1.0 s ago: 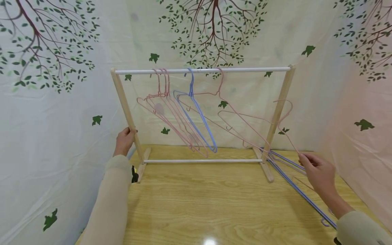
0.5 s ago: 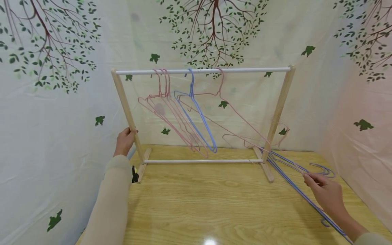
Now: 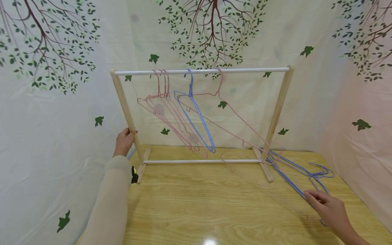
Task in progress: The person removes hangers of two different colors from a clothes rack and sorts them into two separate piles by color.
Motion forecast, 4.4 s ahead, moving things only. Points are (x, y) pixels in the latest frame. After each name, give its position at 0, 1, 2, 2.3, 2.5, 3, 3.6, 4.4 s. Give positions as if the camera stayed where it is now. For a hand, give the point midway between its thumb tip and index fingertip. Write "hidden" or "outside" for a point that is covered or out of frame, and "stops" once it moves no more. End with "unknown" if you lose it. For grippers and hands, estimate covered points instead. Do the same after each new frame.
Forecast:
pink wire hanger: (274, 182) (256, 195) (254, 204) stops
right hand: (305, 194) (285, 197) (282, 186) (286, 165) (286, 151) (266, 121) (243, 118) (245, 118)

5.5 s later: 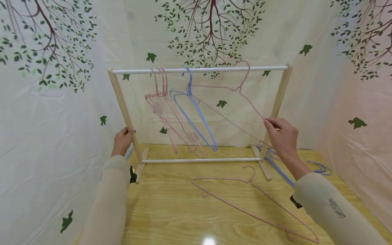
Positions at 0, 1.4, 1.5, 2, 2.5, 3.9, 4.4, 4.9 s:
pink wire hanger: (238, 109) (263, 146) (264, 150) (265, 171) (256, 193) (259, 205) (262, 205) (262, 205)
right hand: (266, 120) (294, 159) (295, 163) (296, 183) (289, 205) (283, 204) (281, 192) (269, 169)

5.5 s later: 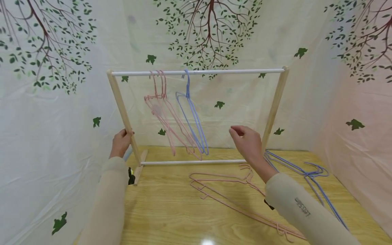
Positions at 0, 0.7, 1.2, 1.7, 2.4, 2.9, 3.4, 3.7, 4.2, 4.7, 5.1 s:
blue wire hanger: (192, 116) (192, 116) (194, 117) (198, 113) (209, 108) (233, 109) (254, 119) (263, 126) (283, 136) (303, 151) (331, 157)
right hand: (231, 129) (200, 115) (198, 118) (204, 113) (221, 111) (244, 112) (268, 123) (278, 131) (299, 144) (325, 161) (353, 171)

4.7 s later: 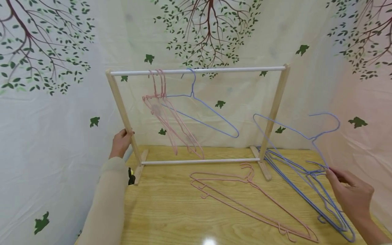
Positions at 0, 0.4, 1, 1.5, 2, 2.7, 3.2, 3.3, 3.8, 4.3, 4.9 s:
blue wire hanger: (307, 157) (336, 166) (330, 168) (304, 167) (296, 166) (298, 176) stops
right hand: (329, 169) (361, 182) (352, 181) (317, 178) (313, 172) (319, 169) (309, 160) (305, 157) (275, 133) (245, 111) (218, 109)

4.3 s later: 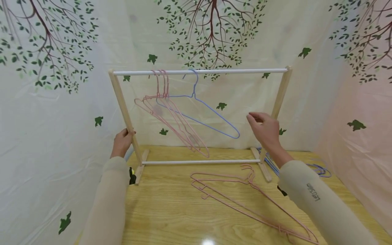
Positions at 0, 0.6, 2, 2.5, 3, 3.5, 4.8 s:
blue wire hanger: (197, 113) (197, 113) (208, 107) (224, 105) (242, 109) (261, 119) (306, 142)
right hand: (249, 115) (221, 113) (228, 111) (244, 112) (261, 118) (280, 128) (332, 161)

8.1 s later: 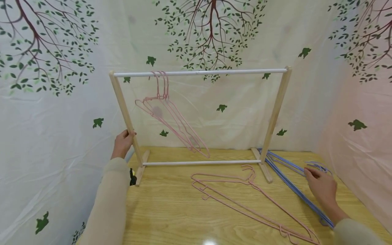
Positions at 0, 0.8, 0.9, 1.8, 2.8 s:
right hand: (305, 169) (238, 141) (231, 137) (189, 126) (196, 127)

